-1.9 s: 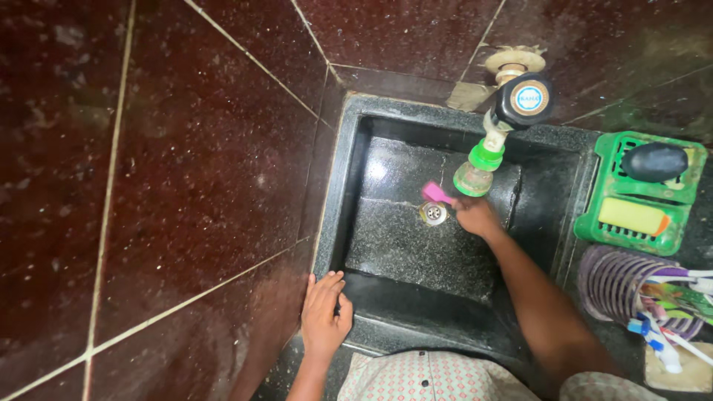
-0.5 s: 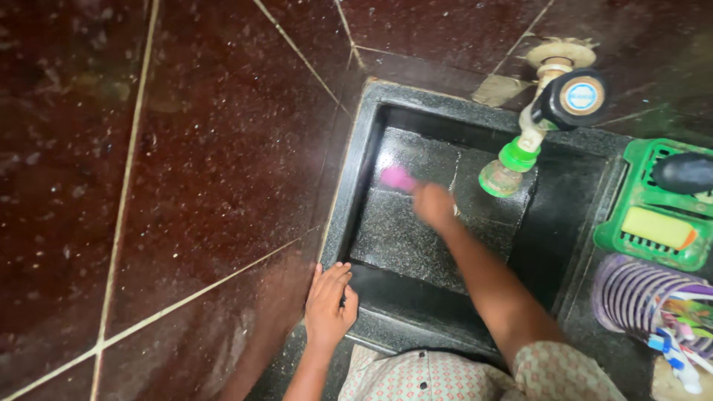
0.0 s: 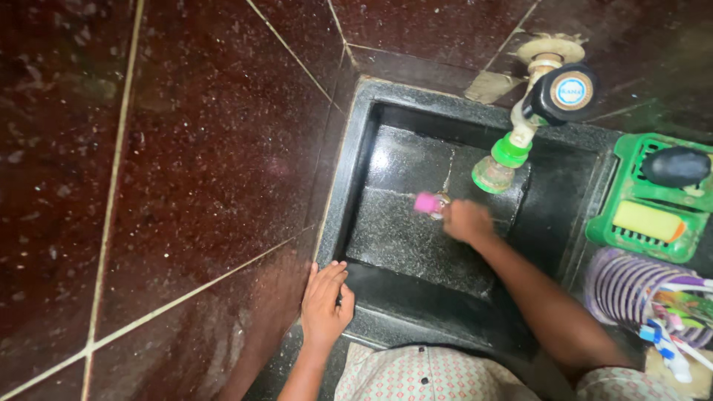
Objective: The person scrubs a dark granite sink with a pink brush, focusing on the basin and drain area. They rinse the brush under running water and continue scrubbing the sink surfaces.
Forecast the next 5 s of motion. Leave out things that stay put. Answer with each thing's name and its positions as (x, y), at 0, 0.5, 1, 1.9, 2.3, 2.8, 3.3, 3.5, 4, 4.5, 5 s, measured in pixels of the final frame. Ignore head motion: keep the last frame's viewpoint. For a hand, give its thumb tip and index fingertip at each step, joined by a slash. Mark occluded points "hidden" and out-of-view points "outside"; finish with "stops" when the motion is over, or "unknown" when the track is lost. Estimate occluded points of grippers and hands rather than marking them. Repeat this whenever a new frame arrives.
pink scrub brush: (435, 205) (472, 171) (457, 197) (451, 187) (475, 199) (418, 237) (415, 268) (448, 220) (470, 207) (450, 222) (439, 213)
right hand: (447, 217)/(450, 217) (478, 169)/(489, 167) (470, 208)/(472, 206) (459, 195)/(466, 190) (488, 207)/(485, 214) (436, 248)/(436, 253) (436, 264)/(438, 267) (455, 239)/(461, 249) (479, 225)/(479, 231) (463, 236)/(463, 240) (448, 231)/(455, 242)

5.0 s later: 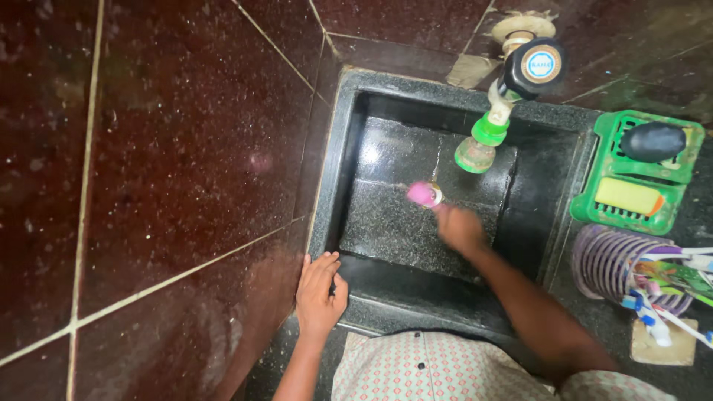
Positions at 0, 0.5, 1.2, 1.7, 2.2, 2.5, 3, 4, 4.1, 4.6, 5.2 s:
pink scrub brush: (428, 198) (394, 189) (423, 199) (394, 233) (428, 143) (368, 240) (384, 153) (433, 142) (406, 175) (408, 214) (478, 185)
right hand: (437, 215)/(445, 226) (409, 205)/(412, 209) (442, 203)/(444, 207) (417, 241)/(421, 246) (432, 157)/(433, 167) (390, 242)/(393, 241) (393, 170)/(399, 175) (431, 174)/(435, 175) (420, 195)/(424, 196) (428, 219)/(435, 222) (466, 213)/(467, 214)

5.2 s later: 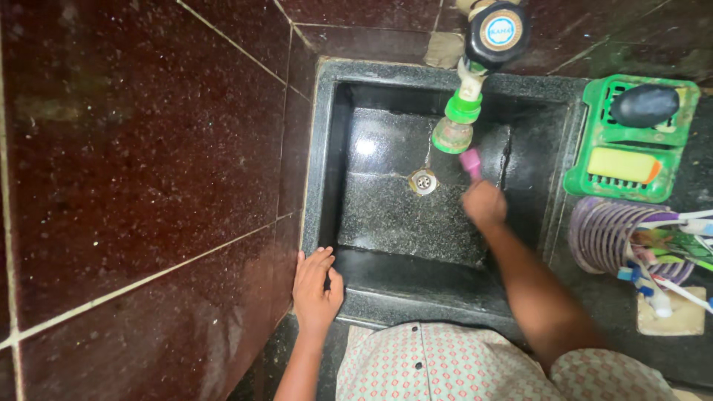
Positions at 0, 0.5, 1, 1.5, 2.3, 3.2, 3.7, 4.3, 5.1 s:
pink scrub brush: (474, 168) (432, 176) (387, 134) (354, 241) (414, 252) (413, 254) (423, 258) (396, 269) (429, 261)
right hand: (463, 197)/(465, 198) (437, 203)/(442, 205) (395, 157)/(399, 160) (379, 246)/(380, 244) (416, 249)/(430, 250) (404, 260)/(423, 254) (421, 259)/(436, 261) (417, 263)/(443, 274) (427, 260)/(445, 265)

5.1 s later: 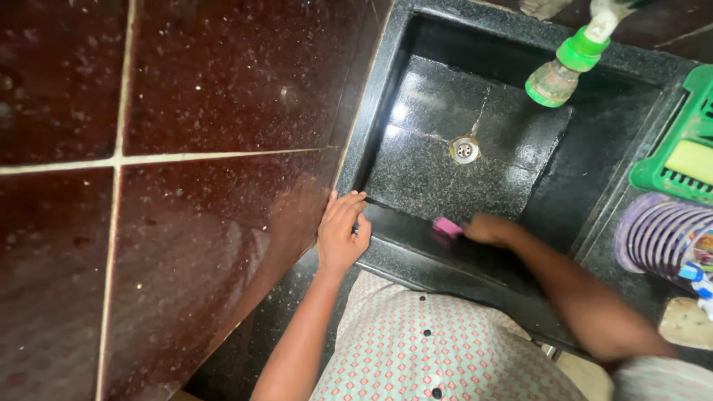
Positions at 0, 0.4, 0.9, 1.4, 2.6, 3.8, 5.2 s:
pink scrub brush: (452, 228) (456, 230) (480, 241) (476, 239) (425, 214) (560, 126) (478, 166)
left hand: (360, 215)/(363, 204) (362, 214)/(365, 205) (363, 212)/(367, 204) (363, 212)/(367, 204) (361, 208)/(364, 198) (368, 201)/(372, 191) (369, 209)/(373, 200)
right hand: (451, 226)/(466, 235) (459, 233)/(472, 241) (472, 239)/(501, 250) (466, 237)/(498, 246) (433, 219)/(443, 228) (545, 139)/(534, 154) (483, 195)/(488, 197)

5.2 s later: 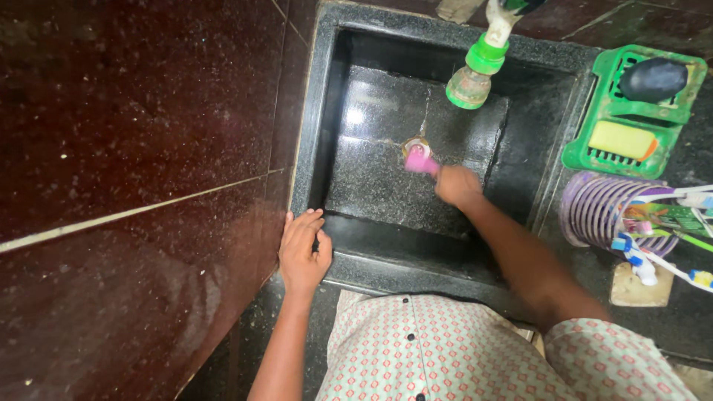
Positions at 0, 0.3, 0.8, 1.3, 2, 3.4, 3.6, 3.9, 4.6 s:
pink scrub brush: (427, 165) (409, 205) (428, 156) (442, 202) (432, 151) (377, 150) (408, 86) (357, 185) (454, 126)
right hand: (436, 192)/(442, 192) (429, 209)/(433, 209) (446, 181)/(449, 179) (456, 195)/(459, 197) (449, 162)/(450, 167) (399, 165)/(402, 165) (412, 102)/(416, 116) (387, 183)/(387, 182) (443, 148)/(446, 159)

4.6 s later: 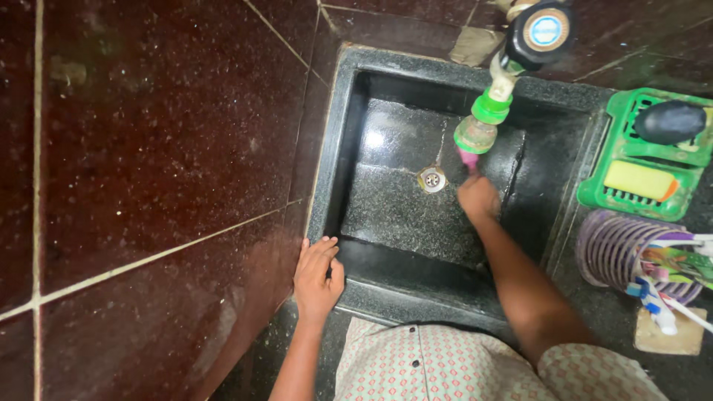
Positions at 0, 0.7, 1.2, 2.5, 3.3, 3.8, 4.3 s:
pink scrub brush: (470, 162) (407, 244) (407, 169) (442, 173) (451, 203) (438, 215) (469, 193)
left hand: (332, 258)/(336, 249) (333, 259)/(335, 250) (331, 257)/(335, 248) (329, 258)/(333, 250) (335, 263)/(336, 254) (411, 255)/(407, 226) (578, 122)/(577, 16)
right hand: (459, 182)/(462, 192) (427, 245)/(428, 246) (430, 172)/(432, 175) (444, 192)/(448, 199) (455, 222)/(458, 227) (439, 233)/(447, 235) (479, 226)/(461, 224)

